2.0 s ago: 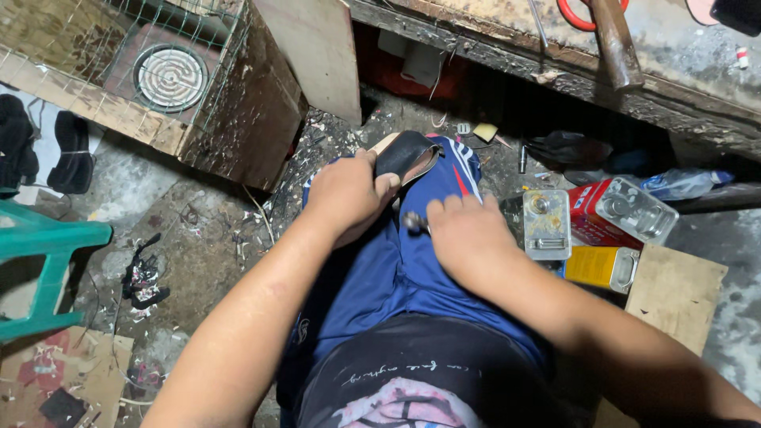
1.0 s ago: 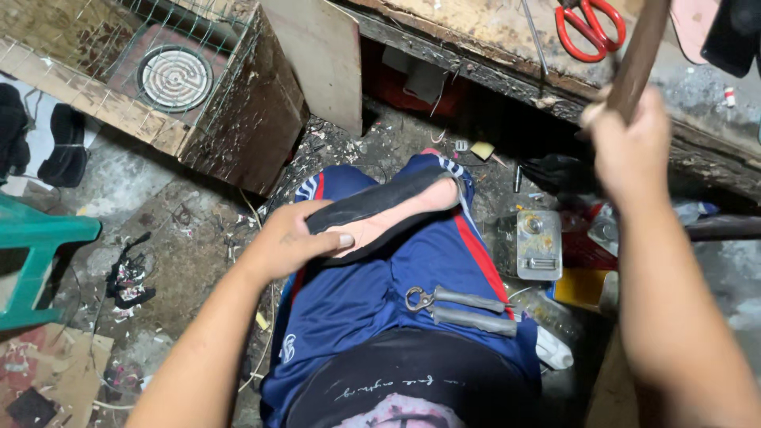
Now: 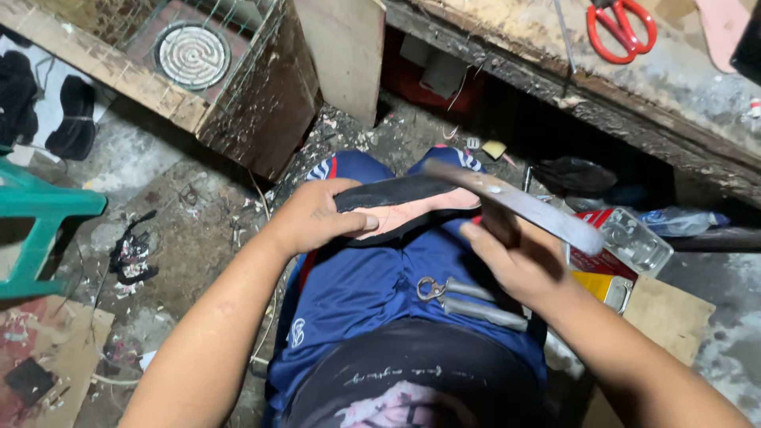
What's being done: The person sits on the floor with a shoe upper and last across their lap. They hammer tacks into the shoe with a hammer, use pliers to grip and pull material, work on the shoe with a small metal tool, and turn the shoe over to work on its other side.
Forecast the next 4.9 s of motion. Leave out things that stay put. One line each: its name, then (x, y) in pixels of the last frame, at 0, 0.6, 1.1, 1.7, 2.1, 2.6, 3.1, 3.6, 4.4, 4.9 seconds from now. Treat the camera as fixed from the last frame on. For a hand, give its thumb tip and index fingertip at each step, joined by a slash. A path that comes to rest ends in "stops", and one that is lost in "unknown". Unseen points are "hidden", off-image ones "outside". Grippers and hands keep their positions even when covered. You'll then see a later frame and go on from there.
black shoe on a wooden last: (402, 208) (395, 213) (387, 202) (400, 203) (391, 209) (392, 196) (381, 189) (386, 176) (379, 161) (370, 145)
wooden-handled hammer: (502, 216) (477, 229) (446, 210) (492, 202) (419, 220) (396, 221) (406, 207) (336, 211) (352, 161) (470, 39)
left hand: (371, 223)/(373, 208) (365, 229)/(367, 215) (358, 227)/(358, 201) (365, 226)/(367, 205) (363, 229)/(363, 205) (354, 229)/(353, 186) (341, 241)/(338, 189) (343, 229)/(331, 184) (332, 219)/(321, 165) (317, 204)/(302, 148)
right hand: (460, 229)/(459, 206) (441, 250)/(440, 220) (422, 243)/(447, 218) (470, 229)/(486, 205) (418, 246)/(436, 226) (404, 247)/(419, 225) (438, 246)/(437, 183) (401, 263)/(385, 198) (414, 231)/(406, 161) (483, 150)/(494, 81)

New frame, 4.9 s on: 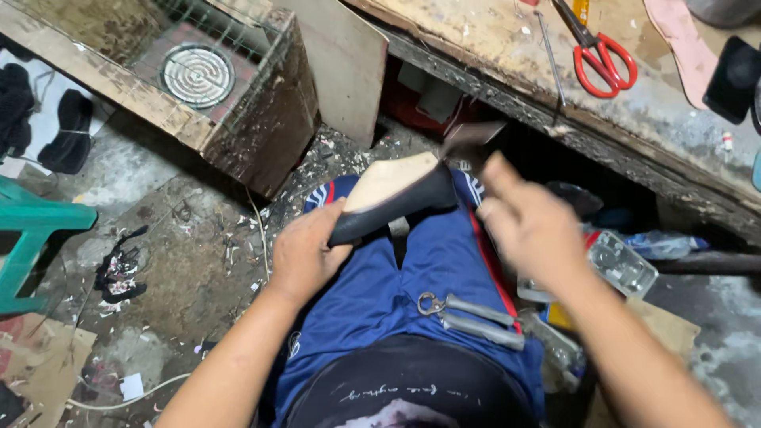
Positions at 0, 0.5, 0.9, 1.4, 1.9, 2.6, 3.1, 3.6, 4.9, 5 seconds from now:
black shoe on a wooden last: (395, 200) (379, 205) (447, 241) (393, 258) (403, 275) (416, 251) (432, 252) (447, 286) (367, 234) (369, 236)
wooden-handled hammer: (478, 152) (611, 100) (604, 135) stops
left hand: (350, 243)/(342, 201) (368, 248)/(368, 231) (406, 271)/(426, 250) (363, 228)/(408, 235) (385, 226)/(430, 248) (403, 247)/(391, 239) (425, 253)/(408, 237) (451, 305)/(433, 281) (381, 304)/(379, 262) (384, 307)/(380, 263)
right hand: (483, 210)/(491, 163) (605, 122)/(624, 91) (485, 198)/(445, 201) (447, 312)/(442, 281) (500, 298)/(499, 272) (442, 226)/(451, 225) (460, 216)/(454, 215) (464, 242)/(459, 257) (416, 281)/(406, 283) (413, 284)/(409, 275)

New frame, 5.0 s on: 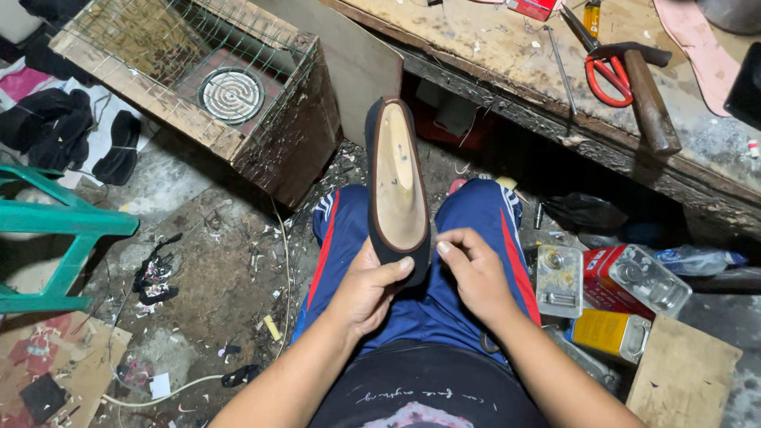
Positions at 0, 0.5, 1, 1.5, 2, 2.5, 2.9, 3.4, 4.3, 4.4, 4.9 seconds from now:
black shoe on a wooden last: (397, 190) (428, 228) (380, 273) (321, 201) (326, 187) (337, 196) (335, 203) (329, 193) (363, 204) (354, 203) (326, 190)
gray-handled pincers: (491, 342) (491, 342) (503, 331) (513, 321) (355, 253) (369, 256) (369, 263) (356, 243) (398, 272) (383, 256) (507, 68)
left hand: (412, 261)/(408, 221) (370, 252)/(381, 222) (351, 174)/(385, 184) (278, 125)/(300, 133) (316, 137)/(333, 144) (331, 154)/(345, 157) (328, 158)/(342, 162) (323, 144)/(340, 150) (363, 163)/(368, 170) (352, 155)/(360, 162) (318, 158)/(305, 119)
right hand: (442, 247)/(438, 241) (456, 231)/(439, 215) (399, 261)/(387, 262) (504, 343)/(521, 324) (352, 244)/(326, 232) (372, 222)/(322, 239) (357, 222)/(329, 245) (335, 216)/(326, 239) (378, 230)/(365, 252) (361, 229)/(358, 246) (478, 71)/(487, 80)

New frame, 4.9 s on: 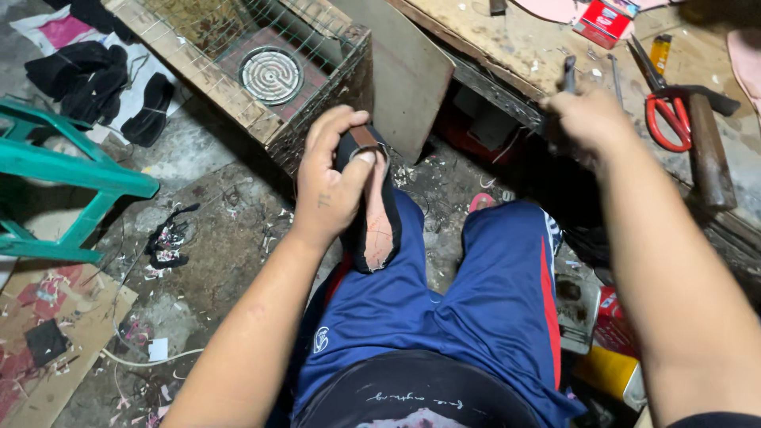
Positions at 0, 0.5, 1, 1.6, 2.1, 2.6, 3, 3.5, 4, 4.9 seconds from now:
black shoe on a wooden last: (370, 196) (398, 206) (419, 235) (415, 232) (410, 228) (415, 233) (411, 229) (409, 219) (387, 244) (212, 159)
wooden-handled hammer: (706, 143) (706, 143) (706, 143) (674, 151) (439, 236) (427, 237) (669, 121) (691, 141) stops
left hand: (366, 163)/(361, 121) (354, 159)/(362, 118) (347, 172)/(365, 183) (340, 175)/(375, 187) (346, 184)/(372, 191) (345, 191)/(367, 199) (346, 153)/(369, 178) (360, 135)/(367, 172) (337, 236)/(415, 230) (243, 178)/(194, 169)
right hand: (538, 92)/(544, 102) (423, 250)/(404, 184) (476, 232)/(493, 181) (606, 203)/(607, 198) (451, 275)/(459, 276) (441, 276)/(456, 273) (645, 157)/(685, 147) (465, 278)/(488, 194) (406, 307)/(402, 286) (526, 231)/(530, 240)

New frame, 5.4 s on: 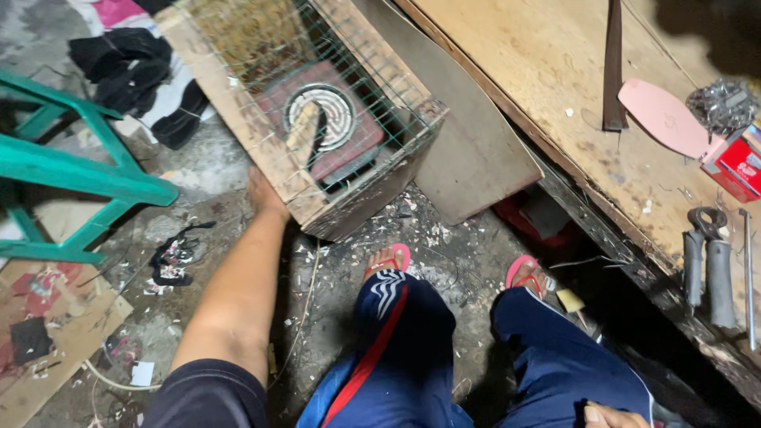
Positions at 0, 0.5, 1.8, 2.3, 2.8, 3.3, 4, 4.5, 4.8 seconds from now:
black shoe on a wooden last: (304, 137) (300, 134) (296, 132) (258, 304) (417, 391) outside outside outside outside
gray-handled pincers: (708, 264) (708, 264) (708, 264) (708, 264) (708, 264) (709, 262) outside outside outside
left hand: (285, 139)/(262, 136) (322, 168)/(254, 138) (267, 132)/(259, 134) (237, 313)/(263, 296) (347, 410)/(426, 354) (451, 424)/(454, 407) (449, 403)/(456, 381) outside/(490, 425) outside
right hand: (584, 383)/(590, 384) (576, 390)/(583, 390) (579, 399)/(586, 401) (559, 406)/(560, 405) outside/(427, 385) (635, 312)/(696, 301) outside outside outside

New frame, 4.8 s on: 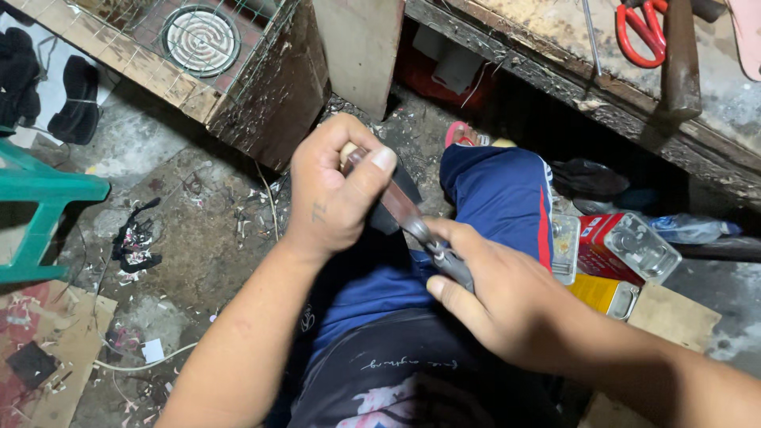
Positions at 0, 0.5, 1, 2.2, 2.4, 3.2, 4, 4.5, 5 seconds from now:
black shoe on a wooden last: (385, 194) (336, 173) (312, 179) (316, 192) (312, 191) (334, 192) (327, 192) (327, 193) (313, 196)
gray-handled pincers: (442, 256) (394, 219) (379, 216) (373, 232) (376, 229) (382, 218) (368, 215) (362, 222) (357, 215)
left hand: (385, 160)/(374, 163) (310, 122)/(314, 113) (310, 191)/(317, 140) (312, 204)/(308, 157) (302, 199)/(303, 153) (321, 212)/(323, 154) (312, 196)/(321, 157) (319, 201)/(327, 161) (303, 201)/(307, 171)
right hand: (438, 287)/(436, 231) (395, 243)/(409, 223) (378, 253)/(363, 193) (373, 262)/(379, 239) (364, 263)/(354, 247) (391, 248)/(388, 201) (357, 236)/(374, 218) (355, 228)/(374, 212) (337, 242)/(362, 224)

